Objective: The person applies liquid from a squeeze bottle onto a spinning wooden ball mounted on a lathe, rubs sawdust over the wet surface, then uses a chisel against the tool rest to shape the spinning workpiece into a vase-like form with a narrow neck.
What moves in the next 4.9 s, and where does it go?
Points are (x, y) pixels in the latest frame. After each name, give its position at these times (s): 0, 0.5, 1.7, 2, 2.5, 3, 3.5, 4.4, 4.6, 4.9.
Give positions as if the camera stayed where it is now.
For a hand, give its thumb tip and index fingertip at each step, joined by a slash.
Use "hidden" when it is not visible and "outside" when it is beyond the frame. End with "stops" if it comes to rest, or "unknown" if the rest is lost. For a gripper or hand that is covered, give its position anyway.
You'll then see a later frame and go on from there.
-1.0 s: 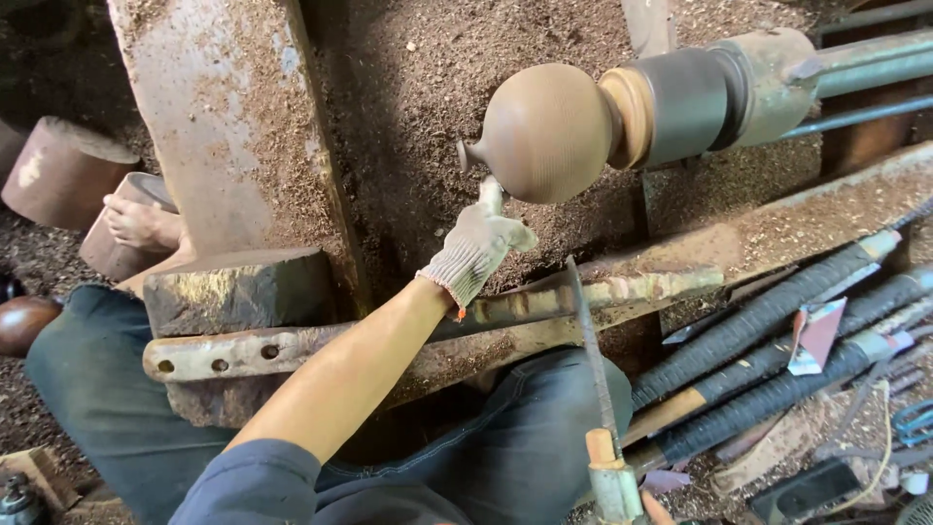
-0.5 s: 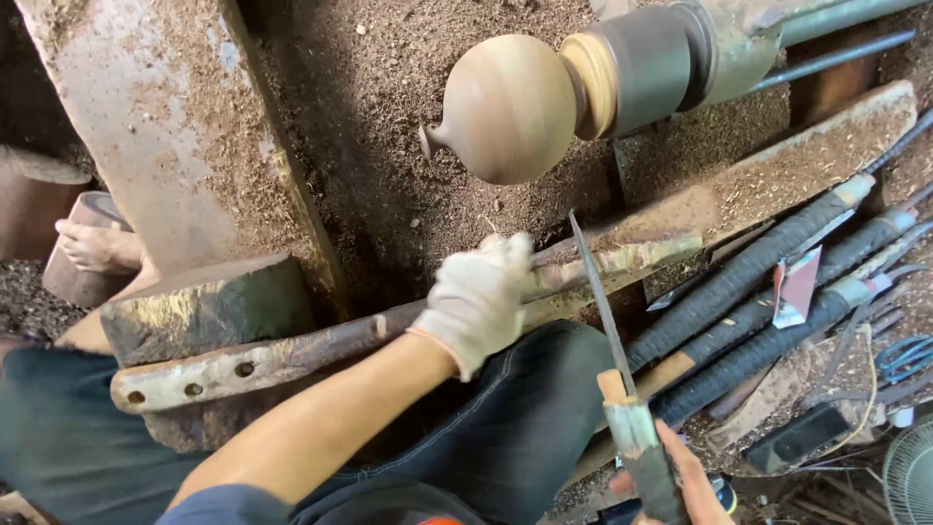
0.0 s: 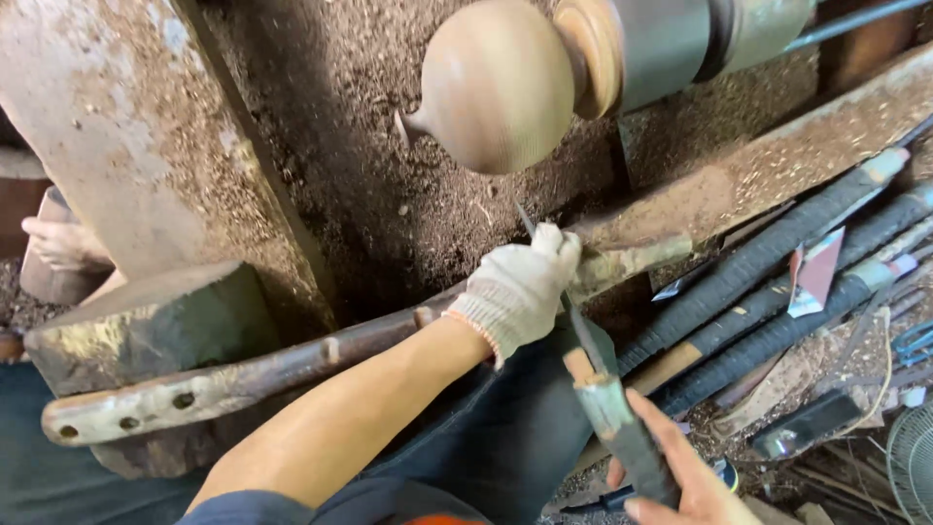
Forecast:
long chisel with black-wrapped handle: (602, 400) (599, 377) (573, 408) (673, 383) (687, 340) (671, 347) (660, 354) (713, 331) (713, 323) (706, 319)
left hand: (553, 290)/(579, 238) (561, 307)/(549, 264) (554, 304)/(583, 250) (599, 272)/(617, 236) (614, 269)/(596, 247) (612, 267)/(599, 241) (616, 268)/(607, 238) (623, 249)/(614, 226) (617, 249)/(603, 219) (619, 252)/(602, 220)
right hand: (634, 509)/(625, 398) (633, 482)/(625, 378) (574, 511)/(602, 408) (708, 492)/(698, 390) (747, 436)/(713, 347) (714, 443)/(699, 356) (686, 447)/(679, 357) (787, 416)/(747, 328) (787, 400)/(741, 323) (772, 391)/(736, 319)

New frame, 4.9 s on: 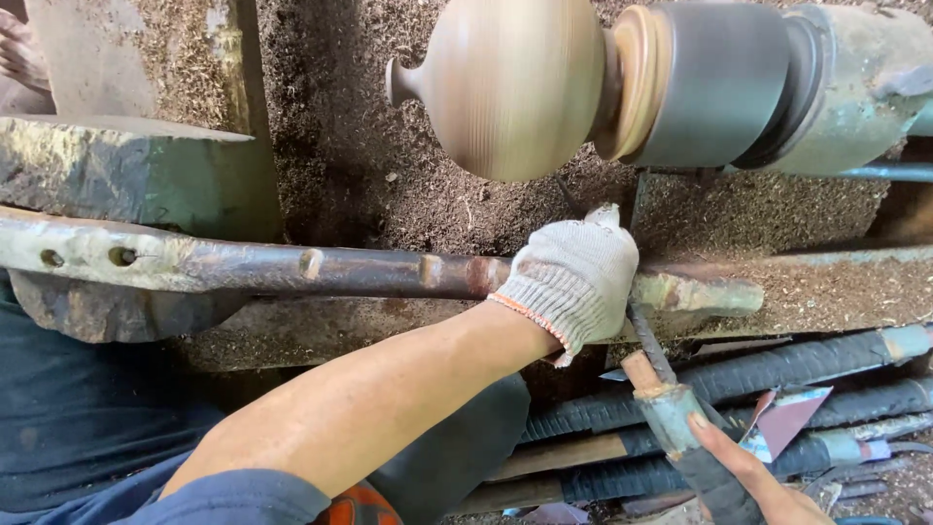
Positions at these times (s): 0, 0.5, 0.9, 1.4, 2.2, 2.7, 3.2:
long chisel with black-wrapped handle: (669, 413) (655, 414) (651, 418) stops
left hand: (604, 298)/(599, 256) (607, 306)/(604, 250) (607, 304)/(610, 235) (613, 310)/(611, 227) (615, 311)/(615, 249) (614, 311)/(619, 263) (615, 313)/(614, 253)
right hand: (708, 518)/(699, 424) (680, 521)/(687, 435) (666, 523)/(676, 437) (652, 517)/(669, 430) (638, 511)/(662, 425) (676, 419)/(642, 460) (686, 420)/(639, 448)

